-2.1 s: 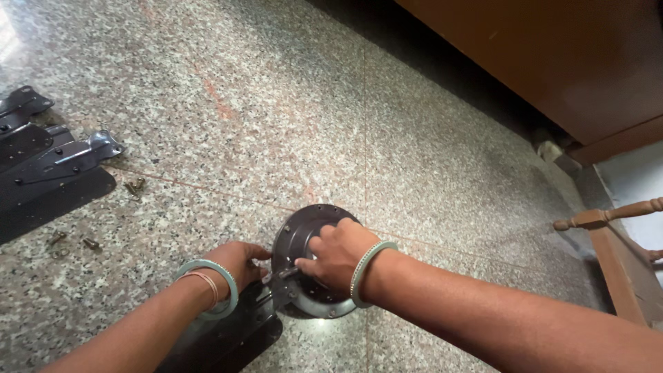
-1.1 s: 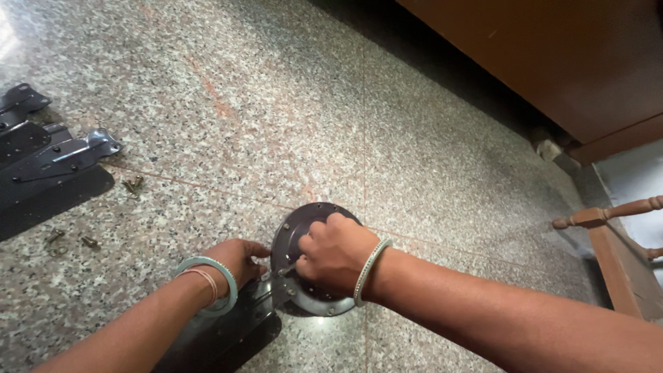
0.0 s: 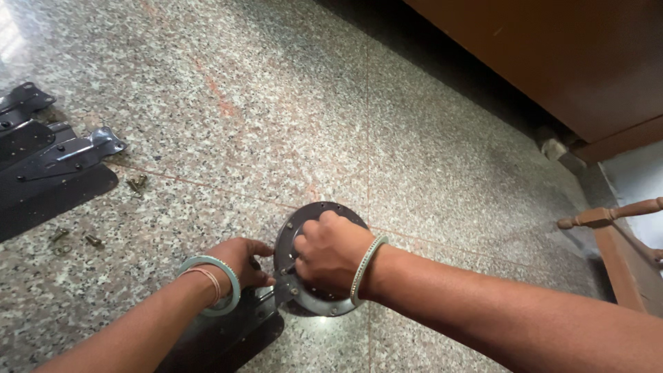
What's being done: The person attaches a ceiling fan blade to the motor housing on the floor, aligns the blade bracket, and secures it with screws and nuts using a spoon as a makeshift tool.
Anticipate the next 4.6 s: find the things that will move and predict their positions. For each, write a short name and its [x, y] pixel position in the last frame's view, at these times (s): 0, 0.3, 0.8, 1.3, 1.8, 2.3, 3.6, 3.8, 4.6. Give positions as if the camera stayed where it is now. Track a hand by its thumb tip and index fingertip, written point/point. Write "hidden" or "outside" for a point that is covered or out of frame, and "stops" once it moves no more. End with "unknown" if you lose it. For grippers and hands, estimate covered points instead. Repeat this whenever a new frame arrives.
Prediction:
steel spoon: [290, 268] [286, 270] [287, 269] [287, 268] [319, 253] [348, 239] hidden hidden hidden
right hand: [317, 272]/[329, 264] [307, 275]/[319, 268] [305, 281]/[313, 281] [312, 269]/[302, 264] [307, 276]/[310, 272] [302, 277]/[310, 272] [300, 267]/[292, 258] [310, 268]/[307, 261] [311, 266]/[311, 263]

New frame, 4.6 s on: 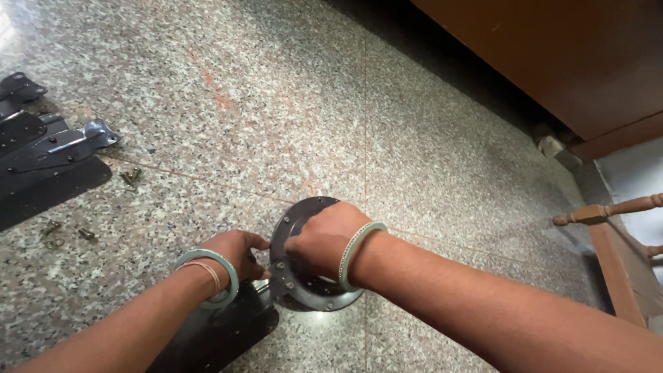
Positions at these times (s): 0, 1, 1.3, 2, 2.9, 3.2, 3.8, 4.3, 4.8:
steel spoon: hidden [284, 265] [284, 264] [343, 244] [338, 237] [337, 235] [346, 234] [348, 230] [343, 224]
right hand: [307, 260]/[307, 257] [300, 262]/[294, 252] [304, 270]/[292, 252] [296, 280]/[305, 276] [307, 267]/[305, 256] [280, 274]/[291, 258] [294, 270]/[287, 247] [302, 269]/[294, 262] [300, 263]/[302, 262]

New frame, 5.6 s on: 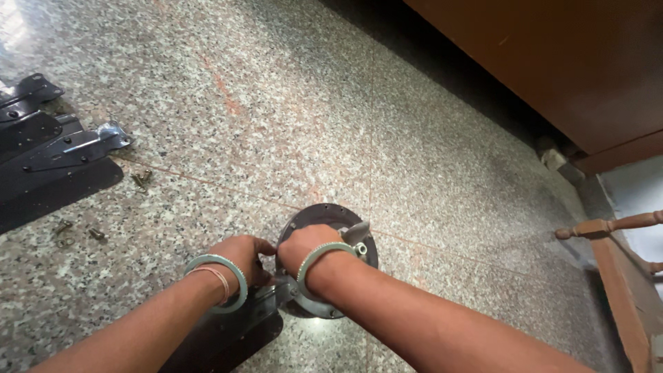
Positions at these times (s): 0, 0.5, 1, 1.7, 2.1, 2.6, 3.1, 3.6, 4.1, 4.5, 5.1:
steel spoon: [353, 232] [358, 248] [360, 229] [298, 273] [295, 270] [295, 270] [295, 270] [295, 270] hidden hidden hidden
right hand: [297, 267]/[297, 265] [298, 272]/[302, 257] [319, 274]/[306, 251] [332, 275]/[327, 268] [325, 274]/[328, 268] [310, 277]/[316, 270] [310, 283]/[313, 280] [321, 280]/[303, 266] [306, 278]/[314, 269] [320, 291]/[326, 291] [312, 268]/[317, 270]

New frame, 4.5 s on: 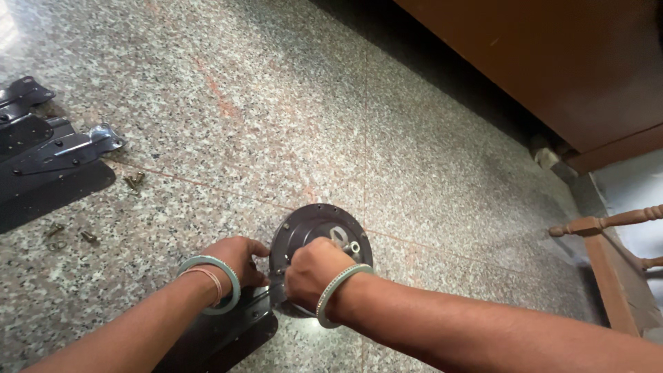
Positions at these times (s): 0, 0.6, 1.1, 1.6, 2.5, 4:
steel spoon: hidden hidden [349, 241] [349, 248] hidden [291, 270]
right hand: [315, 291]/[321, 291] [307, 269]/[312, 270] [301, 276]/[294, 267] [296, 273]/[300, 273] [299, 278]/[301, 267] [322, 268]/[324, 262]

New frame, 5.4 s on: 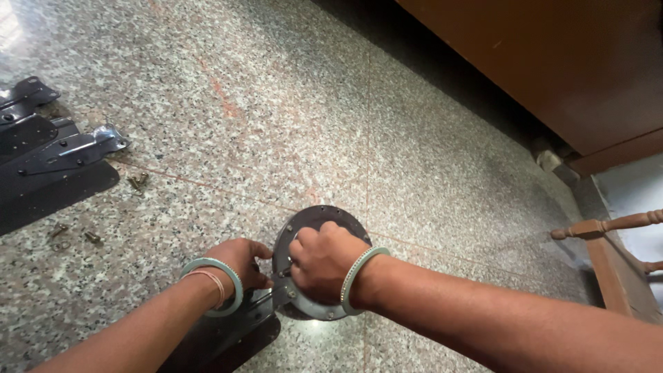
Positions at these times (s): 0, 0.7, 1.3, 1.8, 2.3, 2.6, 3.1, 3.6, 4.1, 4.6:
steel spoon: [287, 271] hidden hidden [287, 272] [309, 264] [322, 259] [342, 252] [351, 257] [357, 260] [358, 266]
right hand: [310, 279]/[321, 270] [309, 278]/[316, 277] [311, 290]/[320, 293] [321, 278]/[317, 269] [301, 275]/[290, 273] [303, 282]/[309, 277] [298, 287]/[302, 277] [296, 275]/[300, 273] [302, 279]/[302, 269] [296, 271]/[292, 270]

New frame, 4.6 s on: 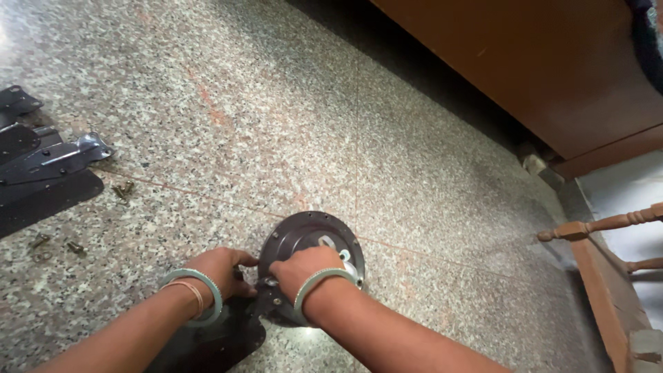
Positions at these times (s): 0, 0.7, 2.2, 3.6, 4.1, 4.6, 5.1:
round dark fan motor housing: [311, 267] [313, 270] [319, 278] [316, 277] stops
dark brown fan blade: [209, 340] [211, 336] [118, 254] [357, 155] [390, 195] [421, 224] [419, 223]
steel spoon: [347, 270] [320, 262] [329, 268] [309, 296] [291, 302] [277, 296] [277, 298]
left hand: [251, 295]/[254, 262] [246, 296]/[251, 266] [260, 321]/[281, 255] [279, 308]/[301, 247] [267, 314]/[285, 255] [260, 314]/[281, 256] [254, 314]/[281, 257]
right hand: [285, 277]/[282, 276] [339, 269]/[331, 251] [344, 288]/[344, 263] [311, 317]/[323, 265] [300, 327]/[301, 282] [284, 319]/[285, 282] [290, 324]/[286, 287]

